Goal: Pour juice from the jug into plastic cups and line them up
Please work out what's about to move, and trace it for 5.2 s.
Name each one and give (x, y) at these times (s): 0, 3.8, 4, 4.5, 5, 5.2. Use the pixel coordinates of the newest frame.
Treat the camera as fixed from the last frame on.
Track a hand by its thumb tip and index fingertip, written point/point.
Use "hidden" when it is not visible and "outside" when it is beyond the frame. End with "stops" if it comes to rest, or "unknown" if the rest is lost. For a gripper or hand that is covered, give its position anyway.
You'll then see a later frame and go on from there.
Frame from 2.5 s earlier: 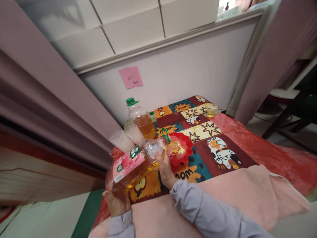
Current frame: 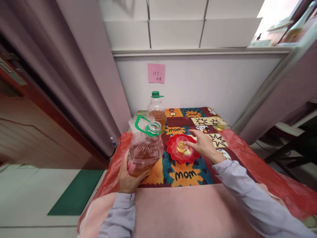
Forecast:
clear plastic cup: (183, 145) (229, 130) (229, 131) stops
right hand: (184, 142)/(187, 131) (222, 126)/(232, 122) (203, 117)/(203, 114) (145, 124)/(140, 122) (140, 127)/(141, 129) (140, 124)/(140, 125)

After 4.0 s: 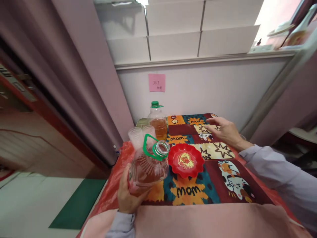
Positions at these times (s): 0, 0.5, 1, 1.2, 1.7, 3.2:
clear plastic cup: hidden hidden hidden (144, 135) (179, 146) (187, 155)
right hand: (206, 126)/(206, 123) (145, 135)/(141, 133) (140, 137)/(141, 139) (140, 135)/(141, 135) (183, 145)/(183, 147) (180, 155)/(191, 139)

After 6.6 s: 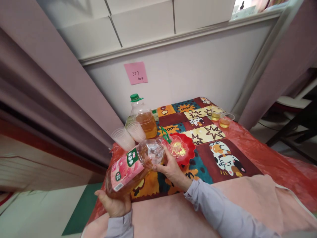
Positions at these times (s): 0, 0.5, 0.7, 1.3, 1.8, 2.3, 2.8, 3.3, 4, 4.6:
right hand: (150, 167)/(155, 145) (151, 165)/(156, 145) (151, 165)/(156, 145) (152, 163)/(157, 146) (153, 163)/(156, 147) (153, 163)/(157, 146) (153, 162)/(157, 146) stops

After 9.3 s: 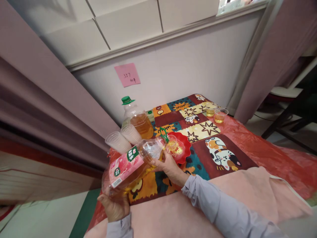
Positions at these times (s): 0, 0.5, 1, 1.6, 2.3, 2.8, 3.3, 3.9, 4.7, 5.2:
clear plastic cup: (172, 144) (172, 144) (172, 144) (172, 144) (172, 144) (172, 144) (172, 144) (170, 145) (173, 140) (229, 123)
left hand: (95, 198)/(111, 168) (95, 198)/(111, 167) (94, 199)/(111, 167) (97, 196)/(111, 167) (97, 195)/(113, 168) (108, 186)/(122, 168) unknown
right hand: (149, 161)/(152, 150) (149, 162)/(153, 150) (149, 161)/(153, 150) (149, 161)/(153, 149) (149, 163)/(155, 143) (140, 171)/(150, 144) (131, 180)/(143, 152) (168, 143)/(170, 131) (169, 140)/(173, 132) (225, 121)/(235, 116)

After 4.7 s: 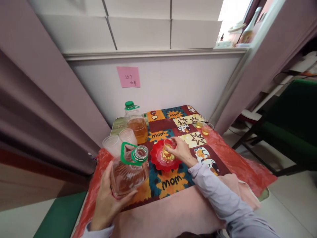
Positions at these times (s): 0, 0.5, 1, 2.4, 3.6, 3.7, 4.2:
juice jug with pink label: (129, 175) (128, 175) (129, 175) (132, 182) (129, 179) (129, 177) (132, 174)
clear plastic cup: (169, 147) (214, 136) (214, 136) (215, 140) stops
clear plastic cup: hidden hidden hidden (124, 143) (163, 148) (166, 152) (167, 155)
left hand: (134, 190)/(110, 163) (133, 185)/(110, 161) (133, 184)/(110, 163) (139, 200)/(107, 181) (134, 193)/(107, 172) (134, 192)/(107, 170) (137, 189)/(111, 167)
right hand: (166, 148)/(169, 140) (211, 135)/(218, 131) (211, 135)/(219, 132) (114, 150)/(116, 152) (166, 148)/(164, 150) (168, 151)/(167, 153) (168, 152)/(170, 140)

